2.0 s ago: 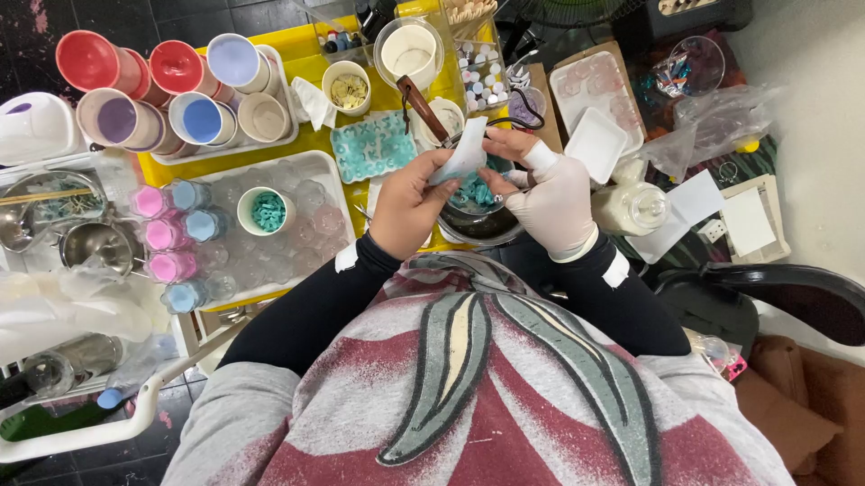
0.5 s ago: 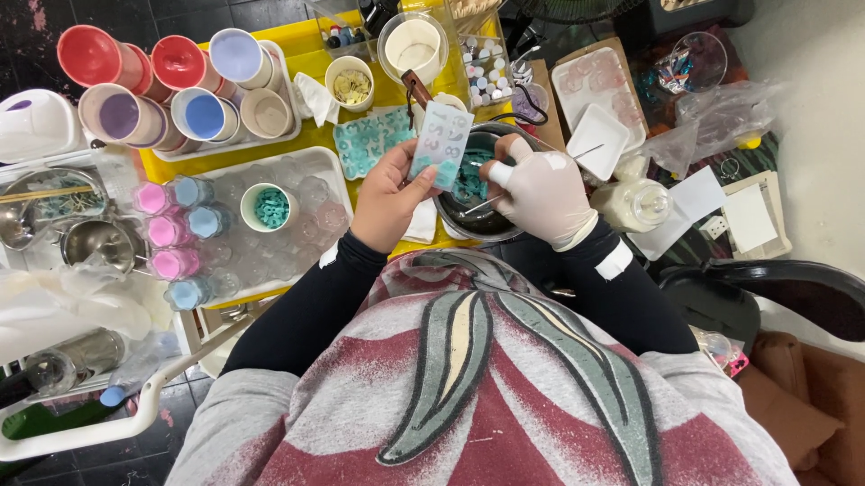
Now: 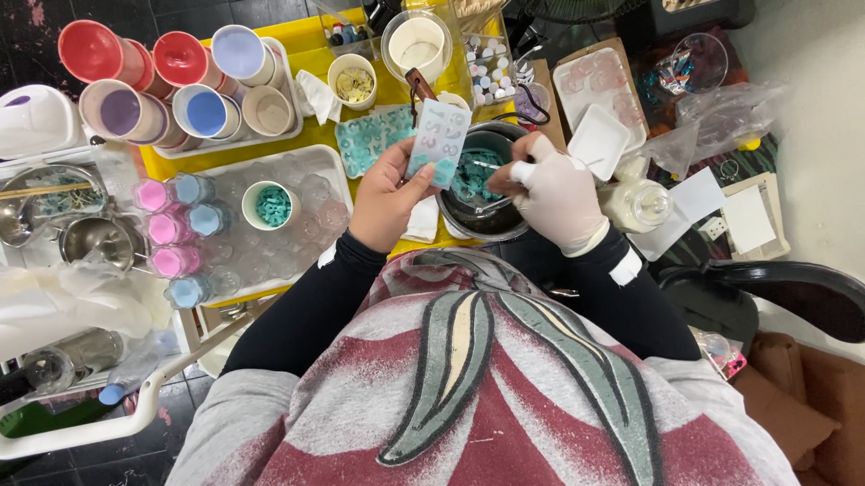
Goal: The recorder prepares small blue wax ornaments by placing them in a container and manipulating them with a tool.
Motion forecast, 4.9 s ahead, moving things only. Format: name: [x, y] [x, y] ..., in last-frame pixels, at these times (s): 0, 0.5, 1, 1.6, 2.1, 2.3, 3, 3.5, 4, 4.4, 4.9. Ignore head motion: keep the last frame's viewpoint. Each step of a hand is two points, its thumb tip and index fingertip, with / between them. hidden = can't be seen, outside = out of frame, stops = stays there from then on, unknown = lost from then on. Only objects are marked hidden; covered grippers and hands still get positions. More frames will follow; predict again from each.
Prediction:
small translucent silicone number mold: [438, 143] [449, 142] [446, 148] [443, 149] [467, 149] [468, 149] [468, 159] [467, 159] [447, 141] stops
thin metal ball-tipped rod: [538, 185] [555, 208] [549, 203] [570, 229] [542, 199] [533, 197] [527, 199] [537, 194] [536, 196] [533, 186] [545, 185]
left hand: [429, 167]/[431, 138] [436, 167]/[440, 141] [437, 170]/[440, 144] [433, 169]/[435, 144] [463, 187]/[463, 149] [466, 188]/[463, 148] [469, 197]/[470, 155] [465, 193]/[463, 152] [438, 176]/[431, 138] stops
right hand: [495, 189]/[496, 182] [507, 205]/[500, 183] [517, 196]/[502, 185] [525, 220]/[515, 200] [492, 183]/[497, 160] [477, 184]/[481, 151] [482, 188]/[482, 128] [493, 180]/[478, 139] [505, 195]/[481, 177] [492, 191]/[491, 181] [495, 194]/[490, 180]

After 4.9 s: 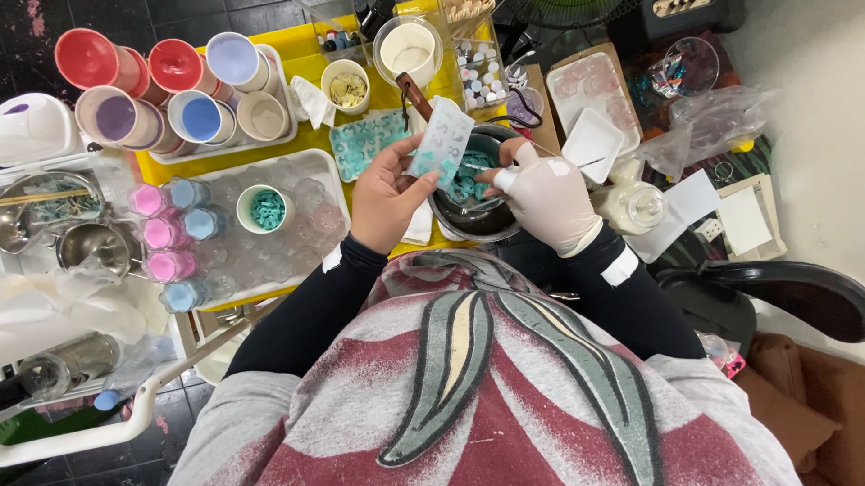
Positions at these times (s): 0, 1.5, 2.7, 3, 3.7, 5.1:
thin metal ball-tipped rod: [538, 184] [535, 188] [572, 187] [565, 182] [557, 187] [565, 200]
right hand: [489, 194]/[484, 180] [496, 190]/[486, 184] [543, 153]/[528, 161] [532, 167]/[523, 151] [523, 186]/[519, 142] [536, 199]/[539, 127]

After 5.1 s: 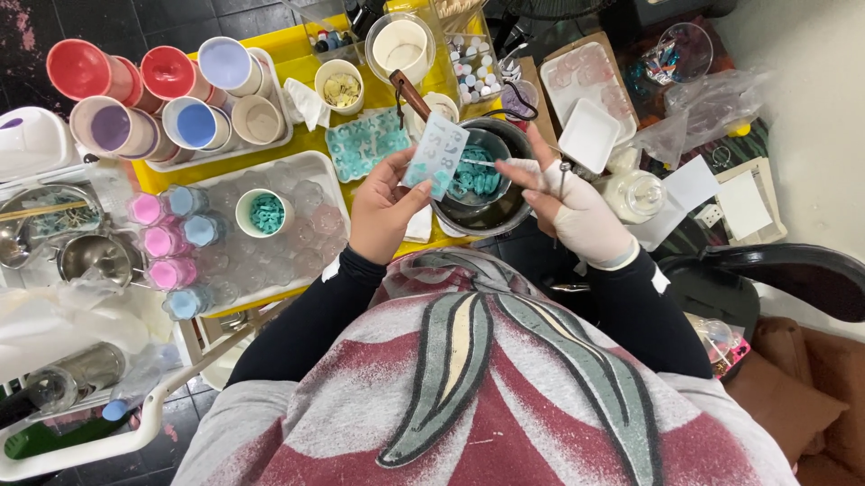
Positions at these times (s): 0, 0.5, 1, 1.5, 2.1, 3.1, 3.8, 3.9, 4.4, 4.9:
small translucent silicone number mold: [435, 157] [455, 158] [456, 157] [455, 161] [453, 164] [454, 158] [371, 209] [378, 221] stops
thin metal ball-tipped rod: [560, 200] [525, 205] [517, 198] [520, 198] [512, 202] [520, 199] [538, 174] [538, 172] [527, 170] [520, 179]
small teal wax ornament: hidden hidden hidden hidden hidden hidden [488, 178] [487, 178] [486, 180] [476, 194]
left hand: [425, 186]/[417, 150] [448, 190]/[441, 153] [456, 192]/[458, 152] [453, 194]/[453, 156] [454, 198]/[451, 161] [446, 187]/[438, 151] [361, 224]/[356, 199] [375, 232]/[373, 208] [389, 223]/[372, 200] [470, 216]/[469, 173]
right hand: [531, 200]/[532, 127] [467, 192]/[467, 157] [472, 191]/[475, 122] [471, 193]/[472, 124] [473, 193]/[473, 128] [474, 185]/[474, 133] [494, 182]/[493, 137] [495, 181]/[492, 138] [492, 184]/[489, 153] [483, 200]/[493, 169]

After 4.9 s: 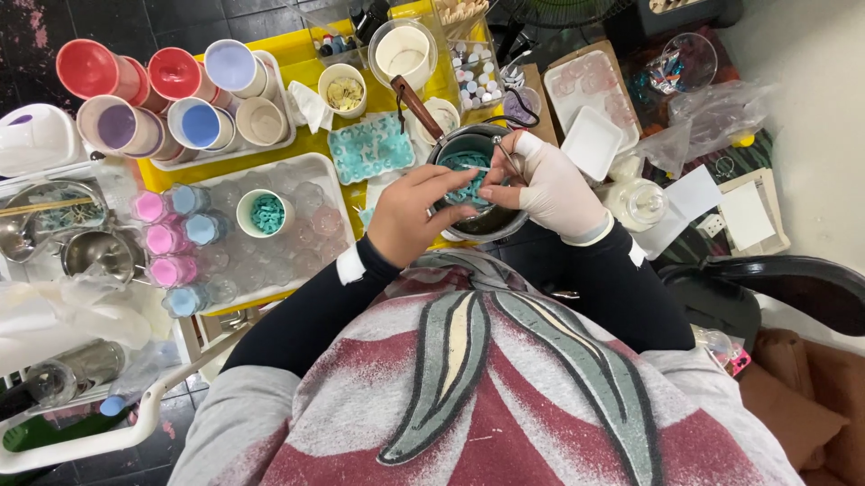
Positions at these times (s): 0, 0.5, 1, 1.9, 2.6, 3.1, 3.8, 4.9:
small teal wax ornament: [478, 192] [473, 175] [475, 176] [447, 172] [480, 183] [487, 184] [481, 184] [456, 176]
left hand: [473, 213]/[472, 170] [462, 177]/[474, 172] [462, 179]/[472, 171] [435, 173]/[447, 162] [468, 187]/[464, 148] [477, 189]/[469, 148] [472, 188]/[462, 145] [449, 181]/[435, 149]
right hand: [485, 198]/[495, 167] [482, 187]/[495, 155] [481, 188]/[492, 153] [487, 172]/[483, 154] [493, 176]/[486, 180] [499, 173]/[495, 184] [493, 173]/[489, 184] [484, 177]/[497, 167]

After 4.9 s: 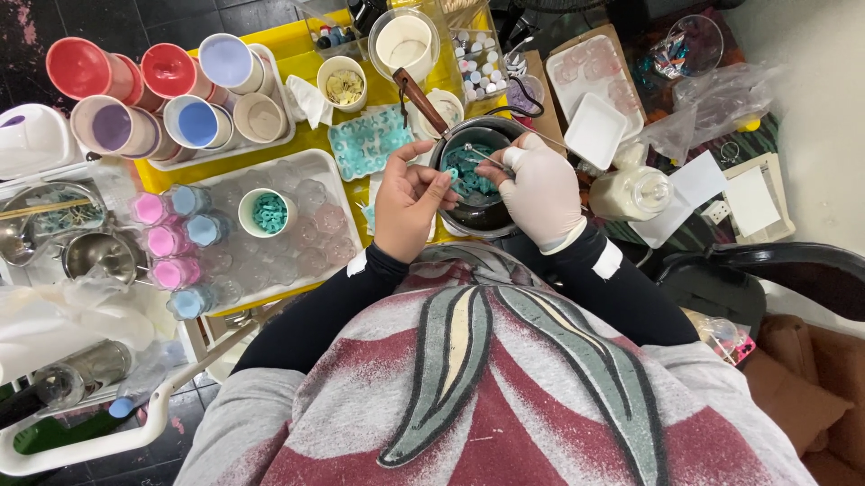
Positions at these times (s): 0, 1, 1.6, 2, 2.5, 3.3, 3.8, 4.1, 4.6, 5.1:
small teal wax ornament: [451, 174] [480, 180] [476, 181] [477, 184] [475, 185] [471, 179] [477, 186] [476, 184] [472, 184] [463, 186]
left hand: [444, 179]/[430, 146] [469, 182]/[461, 149] [467, 185]/[455, 149] [467, 185]/[452, 146] [465, 185]/[451, 144] [461, 184]/[451, 149] [468, 185]/[459, 152] [463, 187]/[453, 148] [463, 186]/[451, 149] [457, 193]/[442, 153]
right hand: [480, 174]/[492, 164] [486, 173]/[486, 175] [485, 169]/[486, 179] [484, 175]/[485, 181] [486, 174]/[483, 179] [496, 162]/[489, 168] [483, 171]/[482, 170] [488, 177]/[484, 168] [479, 185]/[484, 175] [481, 184]/[495, 171]

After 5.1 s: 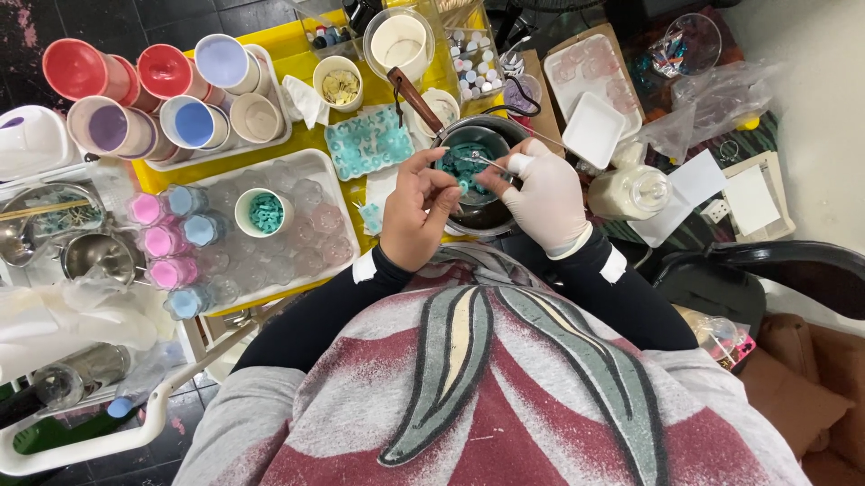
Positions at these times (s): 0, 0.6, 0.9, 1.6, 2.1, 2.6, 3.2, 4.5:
thin metal ball-tipped rod: [524, 182] [512, 196] [515, 196] [515, 200] [511, 205] [544, 177] [576, 233] [338, 207]
small teal wax ornament: [462, 186] [474, 198] [471, 196] [470, 200] [468, 190] [460, 181] [462, 187] [340, 176]
left hand: [456, 193]/[441, 153] [462, 202]/[456, 186] [455, 191]/[439, 140] [456, 197]/[441, 148] [457, 196]/[445, 149] [447, 189]/[429, 141] [452, 193]/[435, 147] [331, 187]/[322, 158]
right hand: [480, 184]/[494, 171] [471, 213]/[471, 185] [470, 207]/[475, 189] [468, 210]/[478, 191] [475, 197]/[479, 184] [526, 165]/[525, 156] [580, 257]/[579, 224] [448, 241]/[441, 240]

